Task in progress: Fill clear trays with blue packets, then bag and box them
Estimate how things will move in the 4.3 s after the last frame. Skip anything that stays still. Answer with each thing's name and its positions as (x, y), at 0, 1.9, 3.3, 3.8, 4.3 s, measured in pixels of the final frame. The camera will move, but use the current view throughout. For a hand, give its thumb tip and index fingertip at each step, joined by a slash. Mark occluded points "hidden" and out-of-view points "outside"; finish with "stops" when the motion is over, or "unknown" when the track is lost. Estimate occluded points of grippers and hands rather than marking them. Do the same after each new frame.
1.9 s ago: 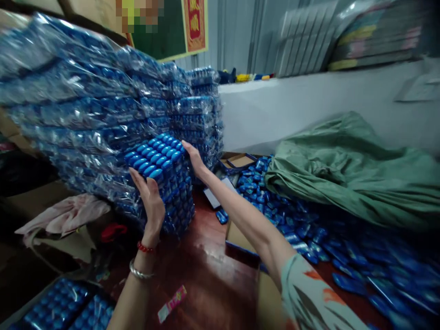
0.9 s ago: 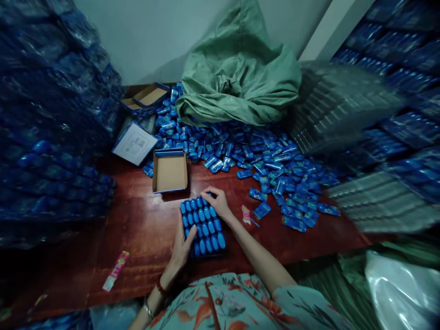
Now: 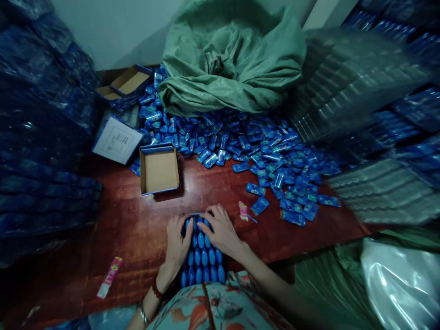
clear tray of blue packets: (201, 252) (206, 232) (206, 232) (206, 232) (207, 253)
clear plastic bag: hidden (353, 288) (197, 178) (196, 188) (201, 196)
left hand: (192, 219)/(194, 216) (306, 258)/(321, 234) (180, 203)/(187, 206) (179, 209)/(185, 208) unknown
right hand: (199, 222)/(198, 219) (318, 242)/(327, 253) (223, 192)/(219, 194) (220, 203)/(218, 207) (226, 214)/(225, 211)

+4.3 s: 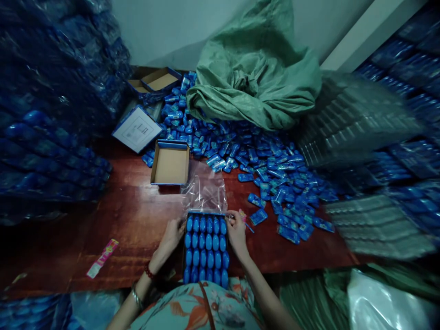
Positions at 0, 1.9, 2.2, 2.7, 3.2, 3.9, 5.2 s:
clear tray of blue packets: (206, 247) (205, 248) (211, 230) (207, 183) (208, 175) (201, 171) (182, 171)
shallow blue cardboard box: (206, 251) (205, 253) (212, 246) (196, 220) (196, 206) (193, 208) (158, 215)
clear plastic bag: (205, 195) (205, 237) (211, 232) (211, 178) (211, 175) (206, 175) (201, 174)
right hand: (227, 217)/(225, 214) (236, 294)/(225, 295) (254, 238)/(245, 241) (249, 151)/(244, 161) (259, 144)/(255, 149) (198, 136)/(200, 143) unknown

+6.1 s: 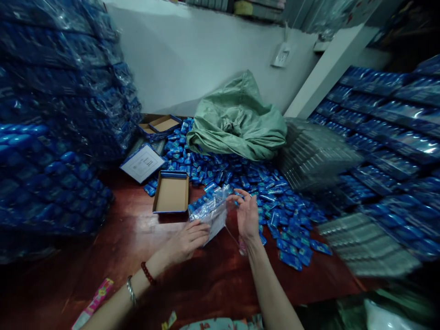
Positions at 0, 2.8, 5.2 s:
clear tray of blue packets: (210, 209) (188, 278) hidden
shallow blue cardboard box: (214, 223) (189, 289) hidden
clear plastic bag: (212, 212) (190, 279) hidden
left hand: (200, 241)/(211, 239) (150, 314)/(166, 285) unknown
right hand: (244, 196)/(234, 194) (241, 284)/(238, 273) (179, 214)/(175, 210)

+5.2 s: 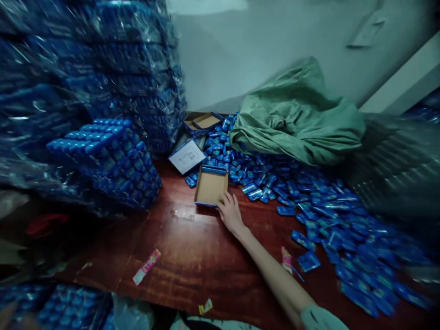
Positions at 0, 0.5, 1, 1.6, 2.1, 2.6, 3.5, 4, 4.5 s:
shallow blue cardboard box: (211, 187) (237, 253) (245, 250) (242, 257) (242, 257) (242, 257) (243, 275) (239, 273) (255, 267)
clear tray of blue packets: (91, 138) (91, 138) (91, 138) (93, 145) (228, 208) (239, 245) (242, 274) (238, 268) (254, 260)
right hand: (218, 209)/(215, 204) (256, 292)/(242, 281) (243, 222)/(236, 210) (104, 113)/(110, 125) (244, 181)/(237, 181) (257, 220)/(252, 210) (245, 236)/(240, 228) outside outside

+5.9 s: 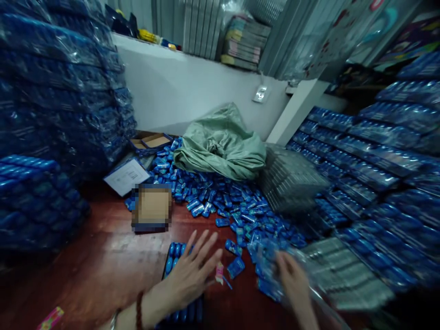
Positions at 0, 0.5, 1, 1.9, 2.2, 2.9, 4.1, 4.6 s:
shallow blue cardboard box: (181, 290) (181, 290) (181, 290) (181, 290) (181, 290) (178, 295) (171, 314) (171, 316)
clear tray of blue packets: (181, 282) (181, 282) (181, 282) (181, 282) (181, 282) (180, 287) (173, 306) (171, 307)
clear plastic bag: (289, 270) (206, 212) (196, 202) (185, 217) (186, 225) (189, 219) (186, 235) (180, 260)
left hand: (209, 271)/(222, 252) (187, 198)/(190, 203) (189, 192)/(193, 184) (162, 236)/(163, 230) (169, 232)/(168, 235) (170, 242)/(173, 249) (158, 264)/(157, 266) (139, 301)/(148, 301)
right hand: (277, 254)/(273, 265) (203, 190)/(201, 182) (200, 190)/(202, 188) (214, 232)/(218, 238) (207, 230)/(215, 228) (206, 245)/(203, 248) (201, 271)/(202, 270) (208, 317)/(192, 306)

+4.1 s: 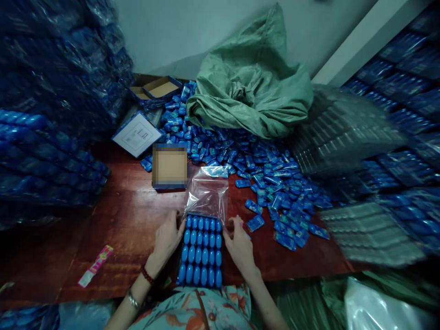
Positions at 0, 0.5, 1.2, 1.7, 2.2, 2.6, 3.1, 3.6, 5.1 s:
shallow blue cardboard box: (201, 255) (200, 256) (199, 255) (200, 208) (196, 198) (192, 198) (193, 198) (188, 193) (204, 195)
clear tray of blue packets: (201, 250) (200, 251) (200, 251) (201, 198) (200, 174) (189, 174) (192, 173) (187, 169) (199, 180)
clear plastic bag: (207, 194) (204, 216) (200, 242) (206, 189) (205, 169) (196, 177) (198, 175) (195, 171) (203, 185)
left hand: (183, 218)/(182, 219) (172, 245)/(179, 245) (165, 296)/(173, 296) (176, 174)/(174, 179) (178, 136)/(188, 143) (180, 135)/(187, 140) (182, 147)/(186, 144) (168, 143)/(177, 147) (181, 207)/(194, 208)
right hand: (225, 225)/(225, 224) (233, 260)/(219, 252) (230, 286)/(226, 296) (252, 177)/(249, 182) (245, 136)/(247, 138) (189, 147)/(178, 139) (226, 96)/(221, 103) (221, 191)/(204, 176) (229, 170)/(231, 178)

